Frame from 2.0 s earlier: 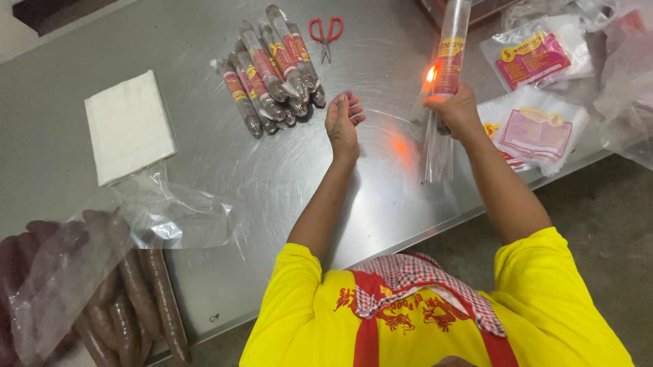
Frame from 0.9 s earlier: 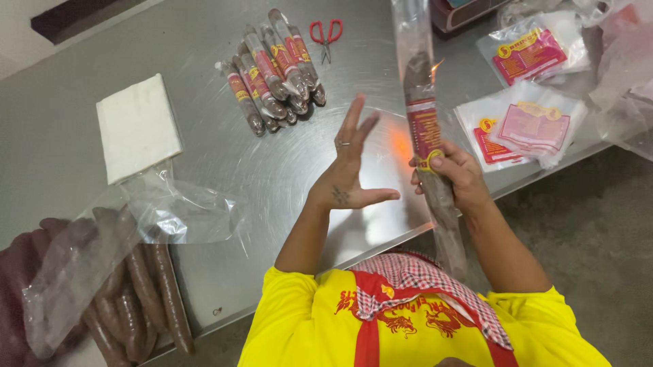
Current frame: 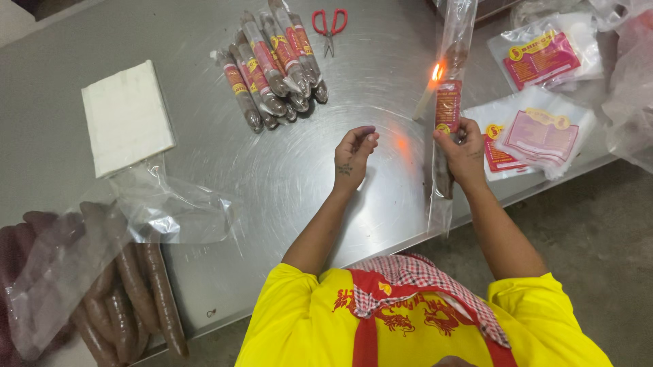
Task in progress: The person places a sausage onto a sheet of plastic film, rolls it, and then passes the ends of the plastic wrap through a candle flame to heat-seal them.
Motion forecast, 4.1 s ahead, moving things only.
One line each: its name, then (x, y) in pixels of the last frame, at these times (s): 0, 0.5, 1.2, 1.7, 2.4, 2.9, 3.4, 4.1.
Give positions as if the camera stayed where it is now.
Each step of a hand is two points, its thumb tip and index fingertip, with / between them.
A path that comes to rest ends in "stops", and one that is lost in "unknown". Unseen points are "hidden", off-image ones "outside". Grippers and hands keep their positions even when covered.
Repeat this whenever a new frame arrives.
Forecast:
sausage in clear plastic wrap with red and yellow label: (447, 120) (442, 114) (428, 179) (393, 191) (349, 212) (330, 177) (346, 225) (312, 162)
left hand: (373, 137)/(374, 130) (354, 123)/(363, 121) (324, 84)/(341, 70) (333, 172)/(330, 167) (287, 217)/(294, 220) (267, 178)/(263, 183) (293, 237)/(295, 240) (256, 147)/(247, 137)
right hand: (436, 133)/(451, 123) (435, 131)/(446, 120) (429, 202)/(429, 181) (445, 219)/(442, 192) (403, 202)/(415, 190) (382, 135)/(388, 128) (395, 187)/(391, 179) (330, 182)/(332, 159)

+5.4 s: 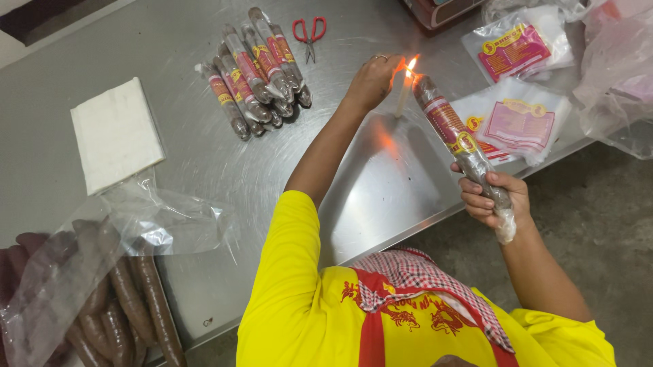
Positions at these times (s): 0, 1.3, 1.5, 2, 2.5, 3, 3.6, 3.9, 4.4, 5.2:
sausage in clear plastic wrap with red and yellow label: (459, 143) (452, 145) (452, 144) (452, 160) (430, 180) (442, 194) (464, 210) (457, 225) (451, 207) (456, 161)
left hand: (391, 69)/(399, 62) (397, 66)/(398, 58) (394, 66)/(398, 57) (407, 115)/(403, 117) (406, 158)/(410, 172) (421, 204)/(432, 179) (452, 268)/(436, 278) (442, 213)/(445, 230) (424, 155)/(424, 178) (405, 114)/(398, 116)
right hand: (495, 176)/(456, 169) (487, 173)/(445, 166) (486, 172)/(444, 166) (482, 184)/(443, 176) (426, 182)/(412, 187) (442, 210)/(444, 180) (433, 192)/(447, 182) (450, 255)/(430, 236) (445, 231)/(429, 199) (452, 183)/(461, 149)

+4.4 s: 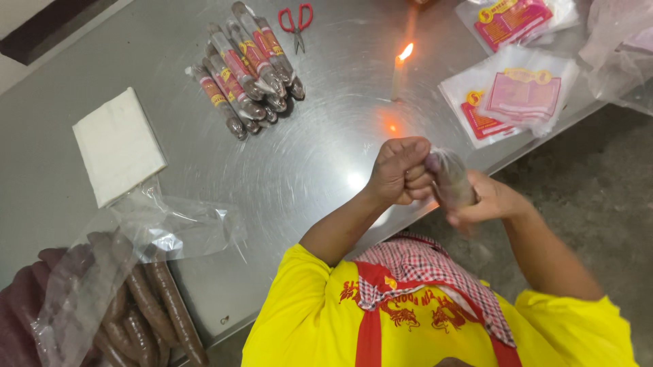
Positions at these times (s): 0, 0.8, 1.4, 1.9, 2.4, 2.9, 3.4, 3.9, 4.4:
sausage in clear plastic wrap with red and yellow label: (452, 186) (458, 134) (462, 87) (461, 86) (462, 85) (457, 89) (459, 87) (462, 85) (464, 82)
left hand: (417, 134)/(420, 158) (399, 90)/(393, 92) (392, 28)/(389, 36) (391, 25)/(389, 30) (395, 25)/(392, 32) (393, 24)/(391, 30) (391, 23)/(390, 27) (394, 21)/(393, 25) (391, 50)/(393, 55)
right hand: (449, 210)/(430, 178) (456, 158)/(464, 120) (466, 118)/(476, 85) (469, 118)/(484, 93) (474, 121)/(486, 90) (465, 127)/(479, 95) (465, 128)/(481, 95) (471, 119)/(495, 94) (478, 114)/(494, 80)

